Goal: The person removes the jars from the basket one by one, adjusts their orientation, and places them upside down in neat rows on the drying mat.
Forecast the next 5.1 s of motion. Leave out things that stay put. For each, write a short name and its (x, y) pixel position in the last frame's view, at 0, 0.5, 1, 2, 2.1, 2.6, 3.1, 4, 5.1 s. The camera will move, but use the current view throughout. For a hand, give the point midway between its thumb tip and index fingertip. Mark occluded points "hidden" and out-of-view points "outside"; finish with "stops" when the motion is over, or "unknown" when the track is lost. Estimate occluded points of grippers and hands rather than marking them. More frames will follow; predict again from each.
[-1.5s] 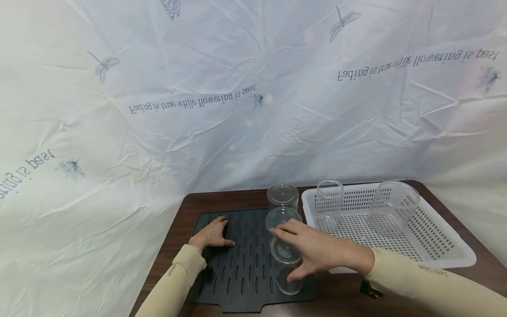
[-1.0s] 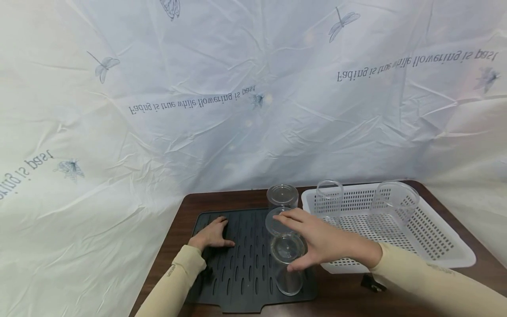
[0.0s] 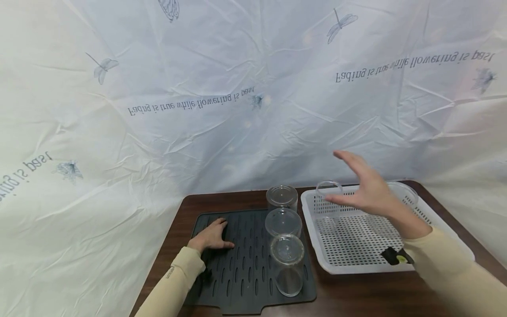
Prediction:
large clear plastic jar: (391, 210) (391, 210) (391, 210) (391, 210) (391, 210) (389, 208) (389, 209) (387, 206) (374, 179)
right hand: (333, 175) (384, 163) (407, 172) (403, 195) (403, 195) (397, 205) (395, 206) (392, 198) (378, 173)

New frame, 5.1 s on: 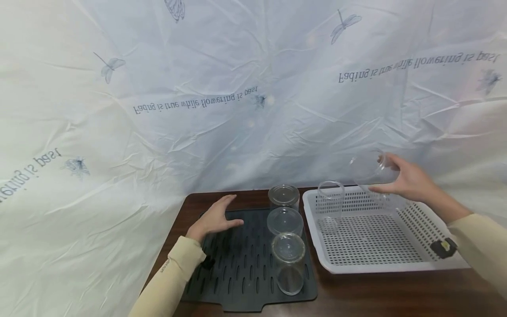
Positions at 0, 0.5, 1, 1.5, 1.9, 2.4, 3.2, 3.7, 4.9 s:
large clear plastic jar: (375, 179) (355, 172) (335, 168) (323, 165) (312, 166) (299, 167) (283, 176) (281, 179) (287, 180)
left hand: (241, 209) (245, 200) (248, 197) (252, 193) (256, 190) (262, 185) (267, 180) stops
right hand: (380, 173) (354, 168) (335, 165) (325, 164) (315, 163) (303, 168) (287, 176) (282, 183) (288, 159)

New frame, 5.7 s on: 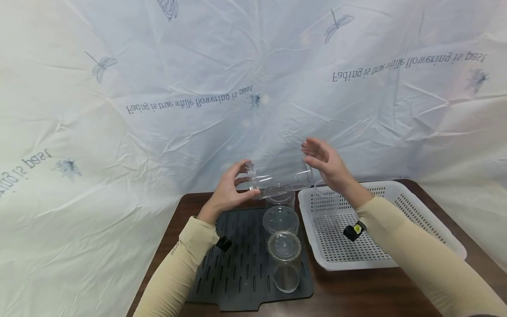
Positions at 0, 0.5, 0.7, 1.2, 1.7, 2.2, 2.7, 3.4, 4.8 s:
large clear plastic jar: (280, 176) (278, 175) (278, 176) (278, 177) (279, 178) (279, 174) (274, 170) (262, 167) (247, 186)
left hand: (256, 176) (255, 176) (256, 176) (255, 176) (257, 175) (249, 177) (238, 190) (229, 212) (226, 240)
right hand: (308, 148) (308, 159) (306, 162) (301, 166) (299, 169) (302, 167) (297, 158) (285, 153) (250, 173)

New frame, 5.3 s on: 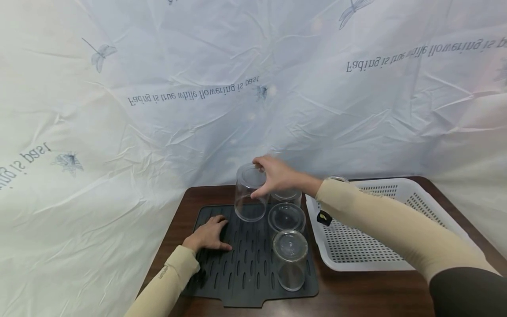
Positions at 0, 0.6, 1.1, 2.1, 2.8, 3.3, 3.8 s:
large clear plastic jar: (251, 192) (253, 201) (254, 206) (254, 210) stops
right hand: (252, 179) (251, 187) (251, 193) (251, 202) stops

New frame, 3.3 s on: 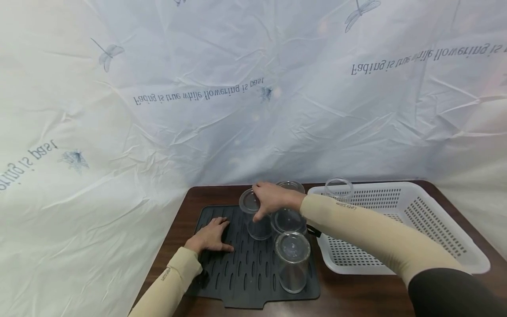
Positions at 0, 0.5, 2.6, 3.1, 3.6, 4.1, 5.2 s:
right hand: (253, 204) (251, 201) (314, 158) (334, 162) (344, 169) (343, 181) (343, 189)

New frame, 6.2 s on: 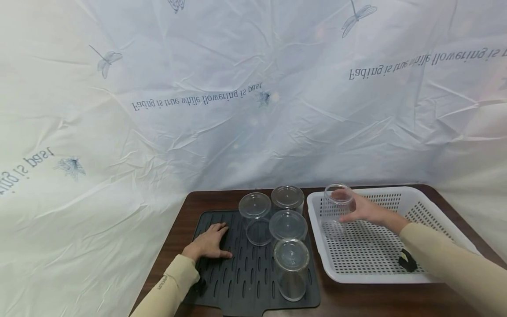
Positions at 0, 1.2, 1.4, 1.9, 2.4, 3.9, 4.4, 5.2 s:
narrow clear plastic jar: (337, 210) (339, 209) (341, 208) (347, 198) (351, 189) (332, 173) (320, 172) (304, 174)
right hand: (339, 207) (339, 206) (340, 203) (345, 192) (347, 185) (332, 175) (323, 175) (310, 177)

